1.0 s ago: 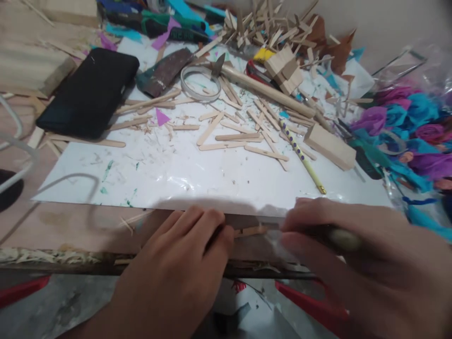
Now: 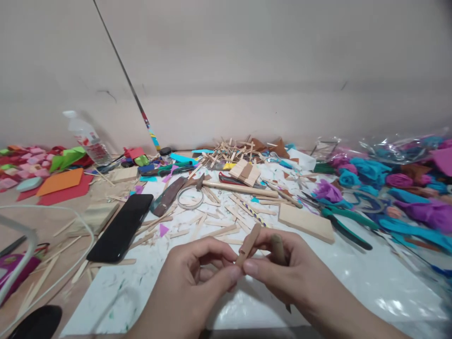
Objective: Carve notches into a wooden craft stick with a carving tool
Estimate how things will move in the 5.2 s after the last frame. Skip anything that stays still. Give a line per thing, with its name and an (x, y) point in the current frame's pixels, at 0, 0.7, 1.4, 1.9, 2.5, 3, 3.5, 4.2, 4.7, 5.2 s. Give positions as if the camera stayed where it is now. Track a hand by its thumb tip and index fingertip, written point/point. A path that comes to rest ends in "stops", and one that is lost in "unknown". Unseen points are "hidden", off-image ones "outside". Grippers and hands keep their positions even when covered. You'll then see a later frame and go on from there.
wooden-handled carving tool: (278, 252) (272, 256) (273, 262) (275, 257) (274, 256) (274, 256) (271, 257) (265, 275) (265, 275) hidden
notched wooden craft stick: (247, 246) (246, 254) (249, 270) (247, 261) (237, 264) (239, 268) (221, 233) (226, 228) (236, 238) (238, 259)
second wooden craft stick: (230, 241) (230, 241) (230, 241) (230, 241) (230, 241) (230, 241) (230, 241) (242, 232) (247, 248) (249, 262)
left hand: (250, 269)/(240, 267) (251, 278)/(233, 275) (257, 289)/(241, 286) (225, 272)/(233, 280) (237, 257)/(235, 285) (237, 262)/(234, 295) (209, 230)/(211, 243) (223, 240)/(219, 238) (225, 247)/(224, 260) (232, 260)/(234, 278)
right hand: (236, 267)/(241, 267) (240, 270)/(246, 277) (241, 275)/(250, 285) (239, 264)/(232, 262) (242, 262)/(243, 283) (244, 270)/(243, 273) (246, 256)/(245, 266) (244, 238)/(246, 234) (249, 252)/(246, 254) (246, 253)/(249, 262)

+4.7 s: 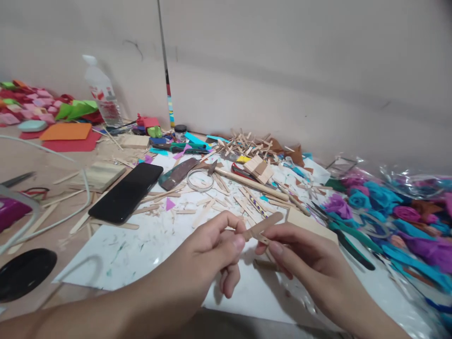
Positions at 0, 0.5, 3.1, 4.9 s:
wooden-handled carving tool: (267, 265) hidden outside outside
notched wooden craft stick: (260, 227) (258, 248) outside outside
second wooden craft stick: (264, 240) (268, 254) (267, 229) (267, 229)
left hand: (250, 233)/(241, 246) (262, 247)/(253, 265) outside outside
right hand: (267, 244)/(259, 246) (266, 244)/(262, 254) (279, 330)/outside (244, 337)/outside

